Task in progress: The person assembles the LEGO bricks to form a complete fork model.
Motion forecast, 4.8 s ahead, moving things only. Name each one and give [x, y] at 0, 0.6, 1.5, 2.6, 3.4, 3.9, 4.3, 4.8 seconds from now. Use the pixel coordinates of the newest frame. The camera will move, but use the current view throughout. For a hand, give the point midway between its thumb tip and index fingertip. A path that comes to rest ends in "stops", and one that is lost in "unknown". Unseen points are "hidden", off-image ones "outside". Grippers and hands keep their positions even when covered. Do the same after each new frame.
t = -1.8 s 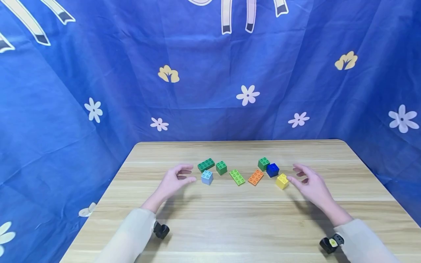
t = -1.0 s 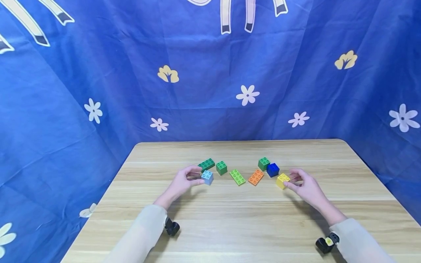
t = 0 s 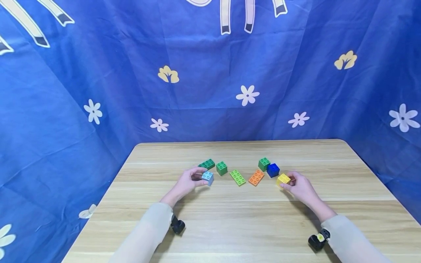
light blue square brick: [208, 178] [209, 181] [217, 188] [227, 194] stops
yellow square brick: [284, 181] [282, 182] [273, 181] [252, 182] [241, 183] [236, 184] [230, 185] [228, 187]
left hand: [196, 177] [197, 180] [206, 187] [216, 196] stops
right hand: [274, 181] [273, 180] [263, 180] [242, 182] [230, 182] [224, 184] [219, 185] [216, 187]

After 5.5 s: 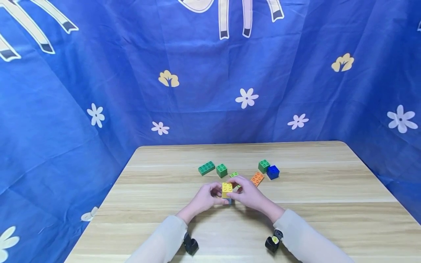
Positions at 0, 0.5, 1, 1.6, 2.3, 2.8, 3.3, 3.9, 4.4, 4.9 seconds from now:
light blue square brick: [228, 200] [229, 201] [229, 201] [229, 201] [228, 201] [224, 199] [208, 195] [193, 190] [186, 189] [184, 191]
yellow square brick: [227, 190] [225, 190] [226, 190] [226, 190] [228, 189] [224, 189] [206, 185] [190, 180] [182, 180] [180, 182]
left hand: [216, 197] [216, 199] [216, 198] [216, 198] [215, 195] [211, 194] [194, 189] [179, 184] [170, 184] [169, 186]
right hand: [214, 190] [213, 191] [214, 191] [214, 190] [217, 188] [220, 187] [231, 187] [239, 186] [246, 186] [250, 185]

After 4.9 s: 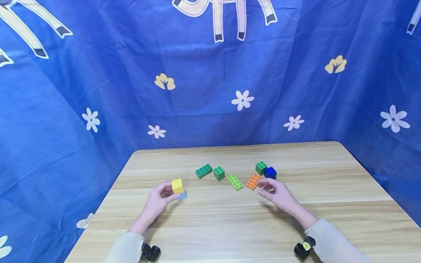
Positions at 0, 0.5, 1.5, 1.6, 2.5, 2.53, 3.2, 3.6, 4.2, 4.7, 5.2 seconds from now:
lime green flat plate: [236, 182] [236, 182] [236, 182] [236, 182] [236, 182] [236, 182] [236, 182] [237, 185] [239, 187] [238, 192] [234, 186]
left hand: [166, 191] [163, 191] [169, 179] [173, 179] [213, 189] [215, 189] [223, 188] [224, 187] [225, 188] [225, 191] [225, 187]
right hand: [247, 188] [247, 187] [249, 184] [249, 184] [246, 185] [246, 185] [244, 183] [242, 183] [242, 184] [243, 186] [239, 182]

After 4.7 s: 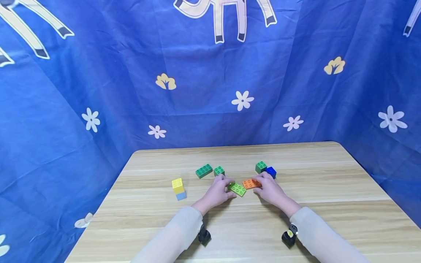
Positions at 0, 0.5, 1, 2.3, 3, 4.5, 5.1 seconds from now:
lime green flat plate: [237, 188] [235, 187] [234, 189] [224, 198] [219, 205] stops
orange flat plate: [252, 183] [250, 182] [251, 183] [247, 195] [242, 204] [238, 206] [238, 206]
left hand: [225, 189] [225, 186] [222, 188] [210, 199] [204, 207] [208, 208] [208, 207]
right hand: [242, 184] [239, 181] [239, 183] [237, 196] [231, 205] [226, 208] [226, 208]

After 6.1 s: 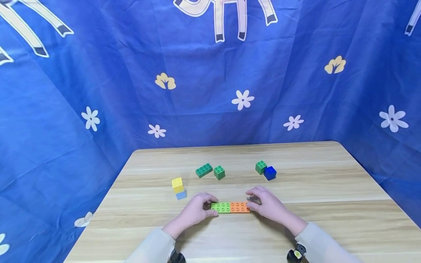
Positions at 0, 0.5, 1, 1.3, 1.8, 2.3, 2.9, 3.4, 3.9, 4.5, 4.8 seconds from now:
dark blue square brick: [270, 173] [270, 173] [270, 173] [270, 173] [270, 174] [270, 173] [271, 175] [261, 183] [254, 194] [252, 199] [252, 201]
right hand: [235, 200] [248, 189] [258, 180] [262, 176] [263, 173] [260, 172] [260, 175] [252, 181] [244, 193] [241, 197] [240, 201]

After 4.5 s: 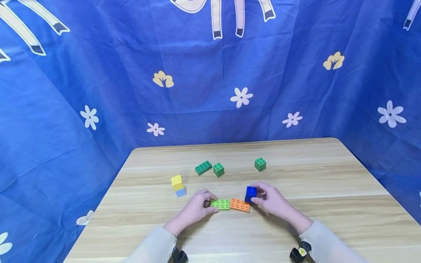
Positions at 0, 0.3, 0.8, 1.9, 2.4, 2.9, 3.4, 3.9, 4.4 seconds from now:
right hand: [240, 194] [239, 197] [237, 201] [233, 202] stops

